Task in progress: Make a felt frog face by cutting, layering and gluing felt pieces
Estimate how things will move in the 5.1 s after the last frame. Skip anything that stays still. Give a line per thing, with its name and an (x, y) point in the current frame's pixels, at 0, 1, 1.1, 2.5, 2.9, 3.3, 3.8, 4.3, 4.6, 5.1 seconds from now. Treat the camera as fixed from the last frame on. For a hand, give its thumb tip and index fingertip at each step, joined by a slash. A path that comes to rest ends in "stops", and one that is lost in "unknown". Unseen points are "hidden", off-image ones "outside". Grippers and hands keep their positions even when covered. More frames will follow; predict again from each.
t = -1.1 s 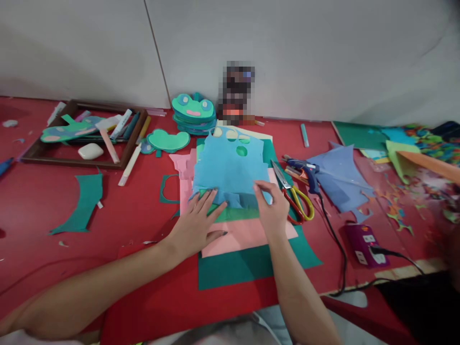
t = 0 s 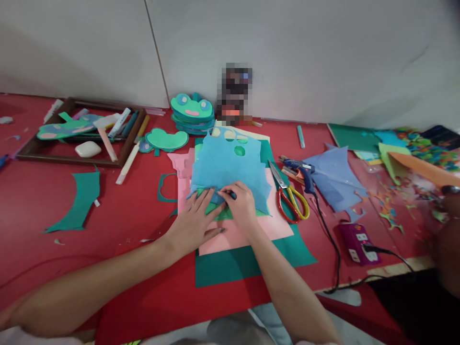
light blue felt sheet with holes: (229, 169) (233, 157) (235, 142) hidden (250, 175) (239, 186) (243, 189) (252, 200) (247, 205) (246, 205)
left hand: (223, 226)/(225, 204) (214, 181)/(213, 184) (212, 161)/(205, 172) unknown
right hand: (221, 189)/(221, 194) (304, 183)/(292, 183) (301, 181)/(290, 181) (217, 212)/(206, 209) (216, 211)/(206, 208) unknown

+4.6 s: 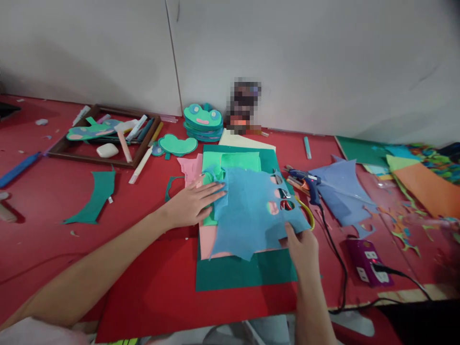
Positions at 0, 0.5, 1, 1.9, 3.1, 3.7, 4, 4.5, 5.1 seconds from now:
white marker pen: (141, 165) (141, 165) (141, 165) (141, 165) (141, 165) (141, 165) (155, 166) (207, 184) (209, 181)
left hand: (212, 207)/(227, 194) (210, 215)/(223, 203) (211, 217)/(225, 203) (212, 225)/(224, 205) (183, 176)/(185, 163) (174, 172)/(170, 163) (165, 175)/(171, 164) (199, 205)/(213, 202) (206, 213)/(215, 202)
right hand: (285, 223)/(284, 226) (283, 186)/(280, 182) (226, 180)/(227, 186) (227, 180)/(225, 177) (224, 187)/(217, 174) (224, 187)/(217, 174) (225, 186)/(217, 174) (222, 185)/(221, 165) (220, 187)/(204, 174)

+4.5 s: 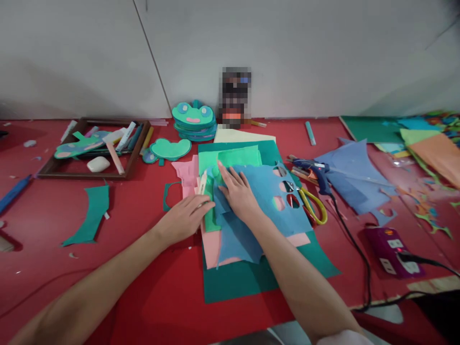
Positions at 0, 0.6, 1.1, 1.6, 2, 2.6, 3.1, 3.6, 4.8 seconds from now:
white marker pen: (201, 190) (202, 187) (208, 186) (224, 185) (228, 192) (227, 171) (227, 166) (225, 168) (228, 174)
left hand: (198, 210)/(214, 206) (207, 218)/(216, 205) (209, 221)/(217, 212) (209, 221)/(219, 212) (214, 205)/(222, 195) (212, 214)/(223, 203) (217, 210)/(220, 191) (217, 217)/(219, 196) (217, 216)/(218, 191)
right hand: (222, 186)/(218, 165) (219, 189)/(200, 178) (216, 193)/(201, 185) (222, 186)/(217, 184) (221, 184)/(222, 180) (228, 175)/(225, 168) (231, 173)/(226, 166) (234, 172)/(229, 166) (226, 182)/(228, 177)

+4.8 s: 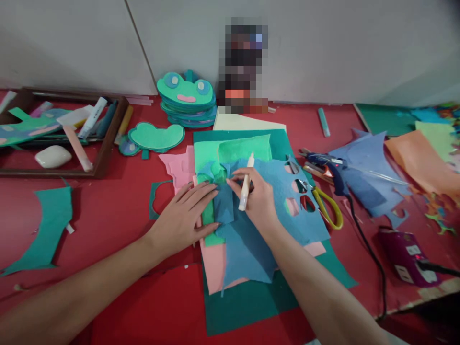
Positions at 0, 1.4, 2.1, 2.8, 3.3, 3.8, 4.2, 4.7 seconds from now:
white marker pen: (247, 182) (245, 178) (243, 177) (237, 184) (254, 183) (263, 187) (257, 190) (257, 190)
left hand: (219, 224)/(219, 193) (216, 221)/(224, 202) (215, 222)/(227, 206) (216, 222)/(222, 201) (217, 224)/(223, 204) stops
right hand: (230, 182)/(232, 175) (232, 183)/(231, 176) (233, 181)/(229, 174) (225, 184)/(223, 183) (246, 174)/(231, 168) (246, 170)/(236, 186) (231, 178)/(240, 195) (232, 178)/(238, 195)

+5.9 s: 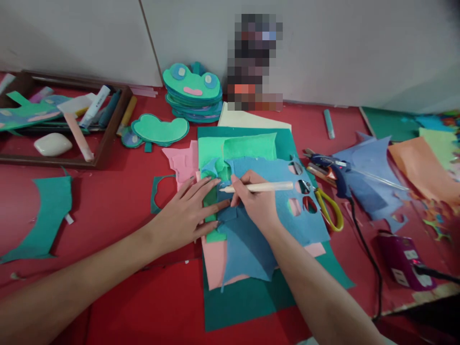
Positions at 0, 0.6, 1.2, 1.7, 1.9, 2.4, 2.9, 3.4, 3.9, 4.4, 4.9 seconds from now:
white marker pen: (257, 187) (256, 188) (257, 187) (261, 187) (261, 188) (261, 189) (265, 190) (268, 191) (267, 191) (270, 193) (271, 194)
right hand: (232, 177)/(238, 192) (231, 180)/(241, 197) (232, 183)/(243, 198) (239, 173)/(243, 192) (236, 175)/(242, 192) (237, 175)/(242, 193) (242, 176)/(249, 194) (243, 176)/(250, 193) (245, 178)/(252, 195) (246, 180)/(254, 197) (246, 182)/(256, 198)

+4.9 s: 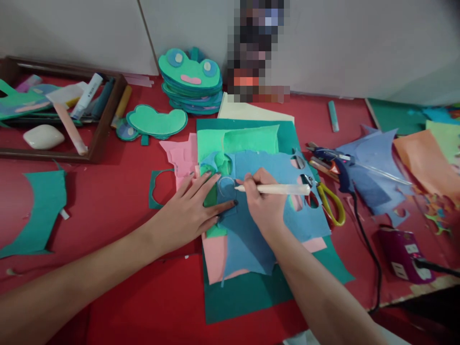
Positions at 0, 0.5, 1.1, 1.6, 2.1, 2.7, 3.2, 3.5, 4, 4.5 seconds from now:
white marker pen: (273, 189) (277, 196) (260, 193) (262, 191) (266, 190) (277, 186) (266, 193) (275, 188) stops
right hand: (247, 176)/(257, 193) (247, 178)/(255, 197) (232, 181)/(238, 199) (234, 179)/(241, 198) (239, 181)/(250, 198) (248, 177)/(257, 195) (237, 183)/(247, 200) (246, 178)/(257, 195) stops

